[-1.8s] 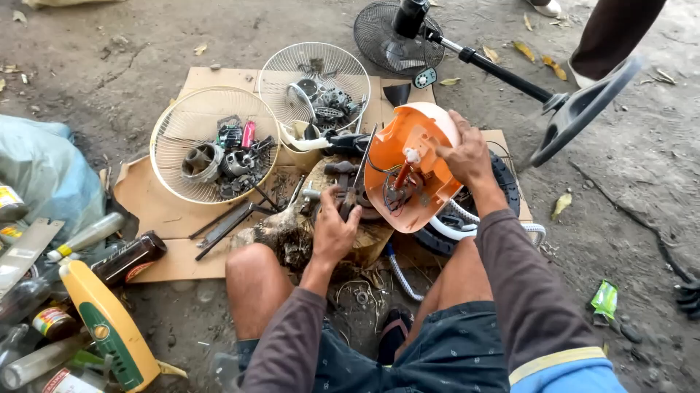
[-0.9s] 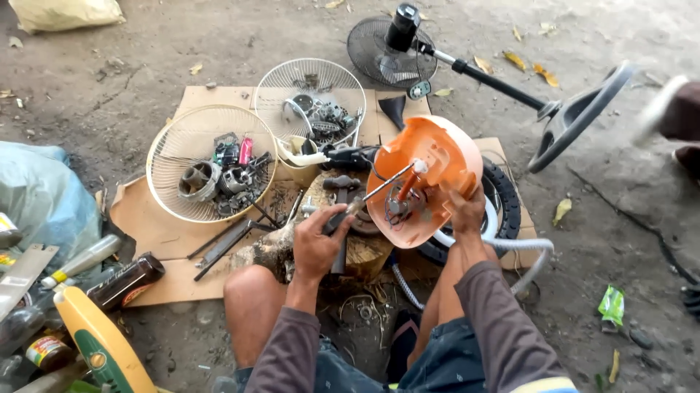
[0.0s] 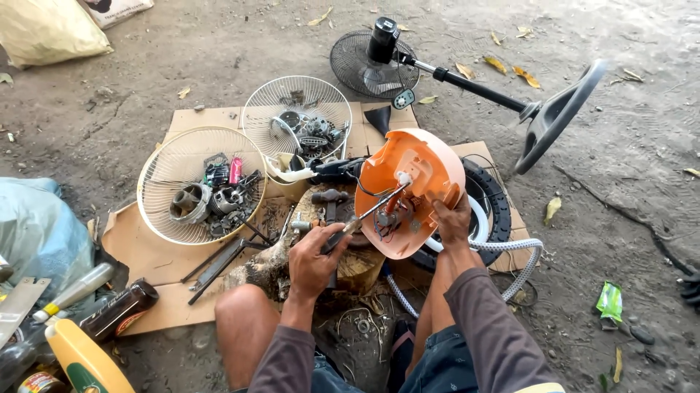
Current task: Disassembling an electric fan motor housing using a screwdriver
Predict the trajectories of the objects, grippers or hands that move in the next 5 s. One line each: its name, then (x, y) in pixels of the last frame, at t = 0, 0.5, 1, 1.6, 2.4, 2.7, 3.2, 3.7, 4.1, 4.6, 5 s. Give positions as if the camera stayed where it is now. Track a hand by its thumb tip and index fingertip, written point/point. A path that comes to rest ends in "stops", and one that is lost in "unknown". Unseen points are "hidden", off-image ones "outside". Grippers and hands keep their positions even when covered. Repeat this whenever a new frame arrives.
orange and white plastic housing: (408, 192) (409, 193) (407, 192) (406, 192) (406, 197) (407, 198) (407, 198) (401, 202) stops
dark-handled screwdriver: (358, 221) (359, 221) (357, 217) (354, 210) (361, 213) (367, 209) (367, 211) (365, 213) (363, 217) (359, 215) (360, 212)
left hand: (352, 236)/(347, 227) (353, 237)/(349, 228) (341, 235)/(347, 226) (338, 230)/(322, 217) (346, 217)/(326, 224) (347, 224)/(329, 197) (345, 221)/(336, 208) (337, 234)/(338, 212) (342, 240)/(341, 218) (337, 235)/(338, 210) (333, 228)/(327, 215)
right hand: (430, 201)/(446, 187) (430, 200)/(446, 185) (429, 201)/(444, 186) (426, 204)/(442, 188) (429, 206)/(442, 191) (427, 205)/(440, 191) (426, 206)/(441, 189) (427, 208)/(434, 194) (427, 212)/(432, 198) (427, 211)/(432, 194) (428, 210)/(435, 190)

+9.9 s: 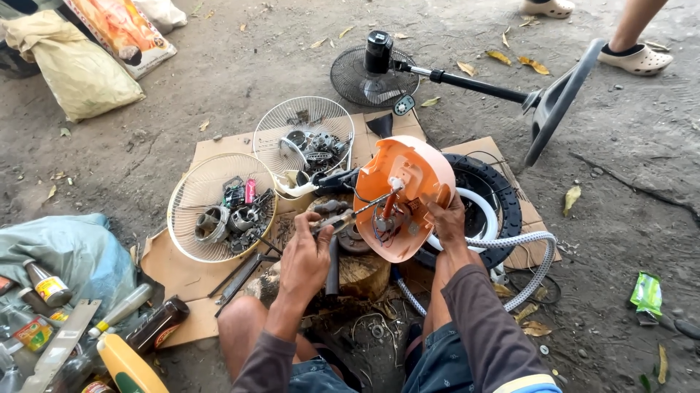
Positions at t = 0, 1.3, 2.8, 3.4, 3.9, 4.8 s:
left hand: (329, 224)/(320, 219) (336, 236)/(323, 219) (329, 226)/(326, 232) (340, 228)/(323, 231) (334, 222)/(325, 242) (343, 230)/(327, 240)

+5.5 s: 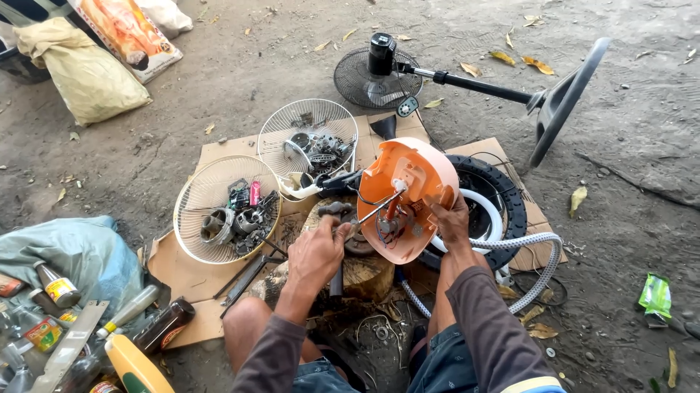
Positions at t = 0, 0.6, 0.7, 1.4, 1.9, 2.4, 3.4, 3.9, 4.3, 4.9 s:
dark-handled screwdriver: (358, 224) (357, 226) (357, 223) (361, 215) (346, 232) (338, 240) (389, 192) (384, 190) (318, 221) (328, 222)
left hand: (354, 226)/(337, 232) (356, 237)/(339, 227) (345, 223)/(336, 235) (361, 223)/(351, 212) (387, 207)/(387, 203) (394, 199)/(381, 199) (395, 195)/(387, 202) (381, 192)/(378, 200) stops

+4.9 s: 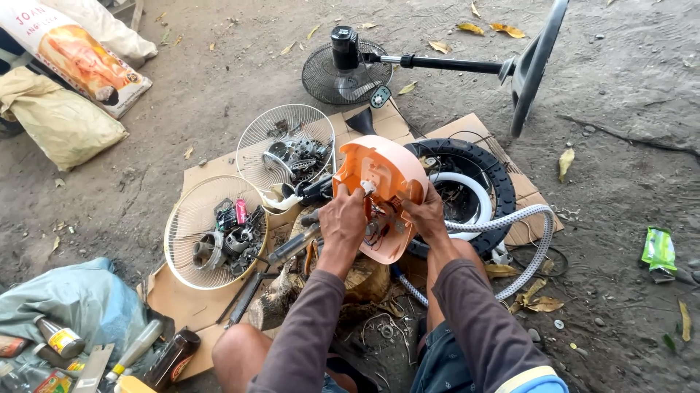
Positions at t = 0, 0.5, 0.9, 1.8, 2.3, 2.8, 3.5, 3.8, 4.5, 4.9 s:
dark-handled screwdriver: (308, 233) (309, 235) (309, 233) (322, 241) (320, 250) (369, 187) (374, 192) (370, 201) (362, 221) (311, 191)
left hand: (356, 199)/(360, 200) (357, 198)/(362, 190) (357, 202)/(361, 197) (363, 200)/(371, 189) (361, 197)/(364, 192) (378, 193)/(371, 196) (378, 187)/(375, 198) (380, 188)/(374, 198) (362, 221)/(364, 233) (317, 194)/(312, 196)
right hand: (399, 202)/(406, 184) (399, 204)/(406, 185) (400, 203)/(408, 184) (401, 202)/(410, 187) (402, 200)/(412, 189) (404, 201)/(412, 187) (410, 200)/(420, 186) (411, 201)/(422, 185) stops

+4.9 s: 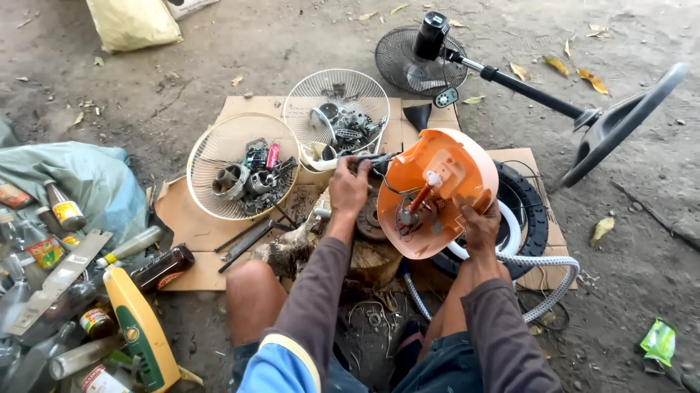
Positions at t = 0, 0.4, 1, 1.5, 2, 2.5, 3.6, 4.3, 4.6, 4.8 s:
dark-handled screwdriver: (367, 162) (360, 212) (378, 211) (378, 207) (375, 208) (377, 206) (373, 179) (368, 182) stops
left hand: (373, 166)/(365, 166) (369, 207)/(372, 215) (382, 238)/(373, 211) (370, 234)/(370, 209) (367, 222)/(370, 209) (368, 220)/(372, 207) (360, 187)/(353, 176) (351, 191)/(342, 182) (352, 194)/(341, 181) (349, 187)/(337, 180)

